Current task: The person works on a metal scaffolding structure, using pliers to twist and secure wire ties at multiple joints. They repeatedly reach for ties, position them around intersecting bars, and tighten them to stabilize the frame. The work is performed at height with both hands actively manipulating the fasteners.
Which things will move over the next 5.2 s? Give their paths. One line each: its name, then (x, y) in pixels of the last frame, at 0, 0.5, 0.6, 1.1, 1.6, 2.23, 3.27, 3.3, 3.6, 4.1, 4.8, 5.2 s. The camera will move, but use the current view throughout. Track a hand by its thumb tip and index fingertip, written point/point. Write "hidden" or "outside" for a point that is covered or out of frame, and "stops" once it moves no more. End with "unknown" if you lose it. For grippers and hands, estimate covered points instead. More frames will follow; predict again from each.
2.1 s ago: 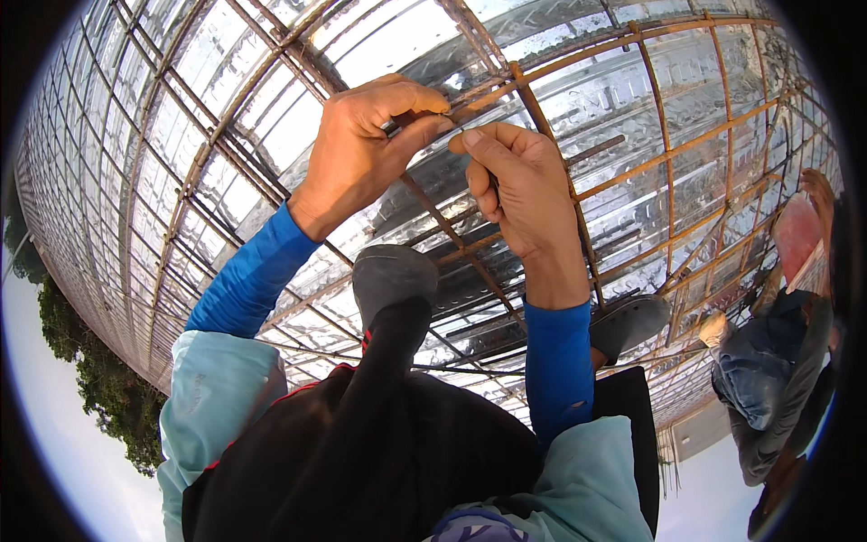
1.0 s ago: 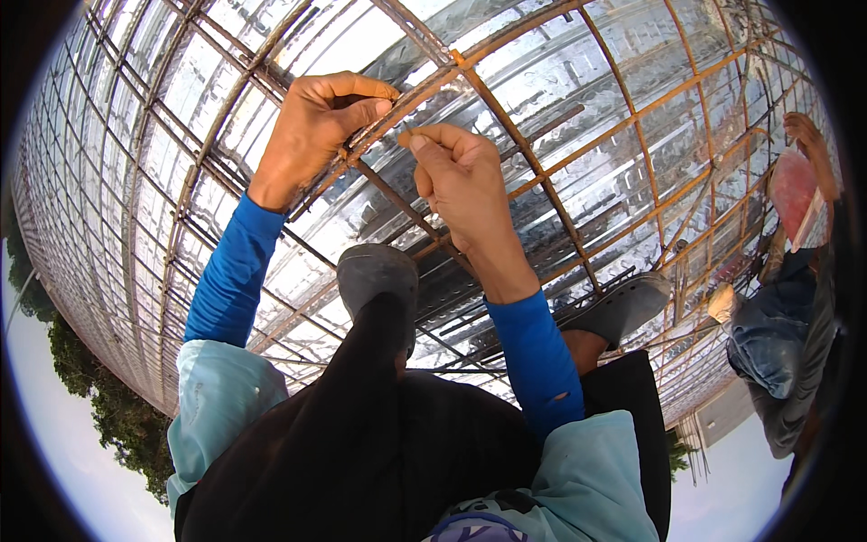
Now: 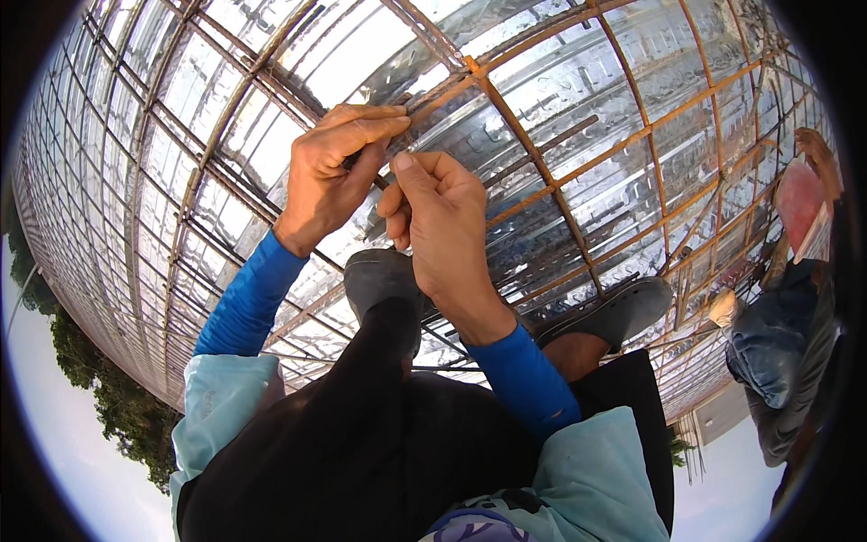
left hand: (380, 142)/(404, 123) (400, 123)/(402, 109) (384, 108)/(389, 103) (371, 98)/(384, 98) (377, 113)/(386, 96) (378, 115)/(387, 102) (388, 140)/(408, 122) (392, 138)/(410, 120) (404, 123)/(417, 111) (385, 110)/(394, 103) (382, 142)/(407, 122) (366, 147)/(411, 129)
right hand: (405, 152)/(392, 174) (416, 161)/(408, 176) (418, 163)/(411, 177) (415, 162)/(408, 179) (419, 160)/(411, 172) (425, 164)/(418, 178) (408, 175)/(401, 190) (410, 174)/(402, 189) (425, 167)/(415, 184) (423, 168)/(414, 182) (409, 167)/(401, 180) (390, 155)/(381, 174)

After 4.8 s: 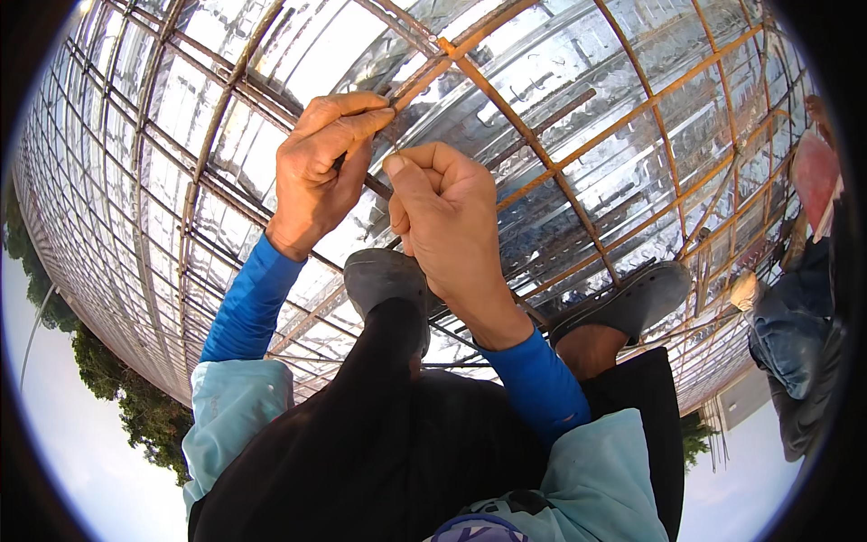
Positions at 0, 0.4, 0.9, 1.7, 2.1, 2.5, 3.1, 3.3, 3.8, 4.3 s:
thin metal tie wire: (392, 138) (379, 139) (398, 147) (392, 151) (382, 143) (390, 118) (368, 111) (359, 100) (356, 108) (385, 100)
left hand: (366, 139)/(389, 115) (350, 146)/(392, 122) (345, 136)/(357, 85) (366, 145)/(390, 124) (378, 144)/(385, 125) (375, 134)/(385, 121) (358, 130)/(365, 115) (347, 118)/(350, 105) (346, 109)/(367, 105) (372, 107)/(382, 100)
right hand: (392, 162)/(386, 177) (369, 152)/(364, 173) (398, 177)/(390, 186) (385, 174)/(379, 182) (378, 149)/(371, 171) (396, 147)/(402, 134) (386, 147)/(393, 129) (369, 144)/(383, 122) (372, 133)/(382, 123) (381, 130)/(393, 126)

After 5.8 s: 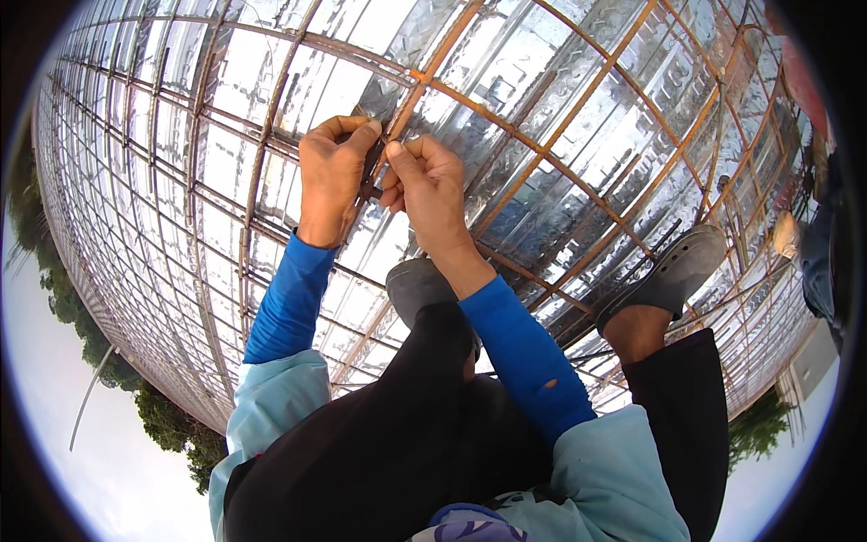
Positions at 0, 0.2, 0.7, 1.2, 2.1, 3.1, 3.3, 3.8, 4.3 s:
thin metal tie wire: (385, 137) (385, 137) (389, 139) (393, 139) (384, 140) (398, 148) (400, 147) (395, 143) (393, 142)
left hand: (374, 121)/(374, 126) (373, 123)/(373, 124) (378, 124)/(383, 126) (386, 121)/(386, 120) (374, 129)/(389, 126) (386, 152)/(389, 138) (389, 152)/(390, 139) (385, 147)/(388, 133) (380, 127)/(385, 117)
right hand: (390, 143)/(389, 165) (393, 144)/(393, 161) (404, 149)/(405, 159) (397, 149)/(401, 146) (386, 152)/(403, 146) (413, 150)/(404, 156) (411, 148)/(403, 154) (406, 150)/(408, 154) (403, 147)/(414, 159)

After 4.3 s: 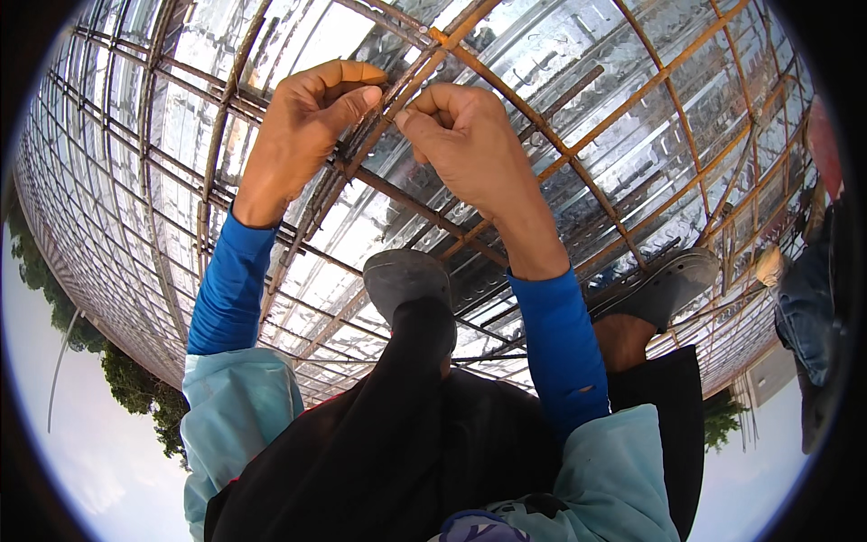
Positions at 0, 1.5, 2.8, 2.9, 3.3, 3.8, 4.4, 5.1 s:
left hand: (376, 91)/(381, 78) (397, 141)/(383, 104) (372, 111)/(376, 104) (371, 113)/(375, 101) (379, 132)/(382, 105) (382, 133)/(382, 109) (388, 126)/(382, 109) (387, 125)/(379, 109)
right hand: (401, 119)/(412, 133) (418, 119)/(422, 126) (405, 116)/(409, 120) (401, 117)/(404, 125) (403, 119)/(406, 143) (406, 120)/(399, 148) (408, 109)/(411, 141) (399, 116)/(401, 138)

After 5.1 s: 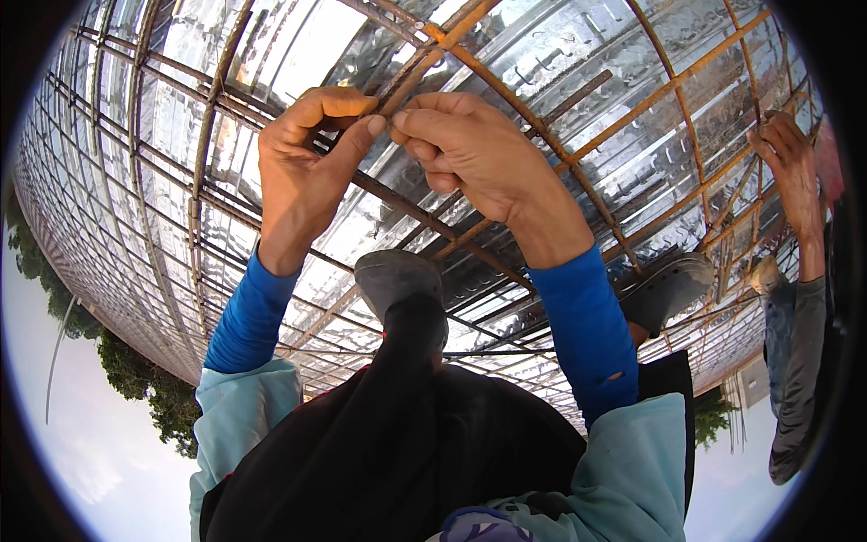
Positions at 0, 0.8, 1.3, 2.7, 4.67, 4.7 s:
thin metal tie wire: (386, 118) (384, 115) (384, 119) (389, 119) (366, 108) (374, 110)
left hand: (379, 124)/(371, 107) (383, 122)/(372, 115) (380, 124)/(370, 116) (387, 132)/(372, 113) (351, 124)/(355, 104) (351, 122)/(355, 103)
right hand: (392, 115)/(393, 139) (394, 117)/(414, 137) (391, 129)/(409, 133) (413, 136)/(418, 137) (399, 175)/(408, 143) (419, 177)/(427, 145)

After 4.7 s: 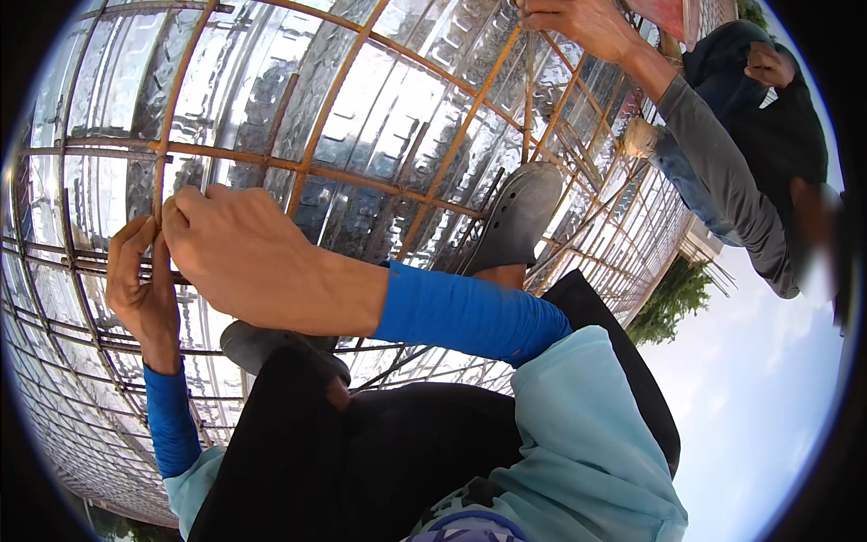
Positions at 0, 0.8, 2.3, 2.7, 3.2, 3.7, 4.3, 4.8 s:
steel pliers: (580, 165) (572, 147) (597, 242) (592, 256) (590, 254) (585, 254) (582, 254) (577, 255)
left hand: (159, 236)/(153, 220) (149, 251)/(145, 221) (162, 263)/(155, 210) (152, 258)/(148, 216) (153, 243)/(152, 215) stops
right hand: (199, 255)/(191, 228) (568, 159)/(583, 136) (599, 283)/(603, 279) (595, 286)/(599, 285) (534, 22)/(540, 17) (534, 24)/(532, 15) (540, 30)/(532, 18) (534, 29)/(525, 15)

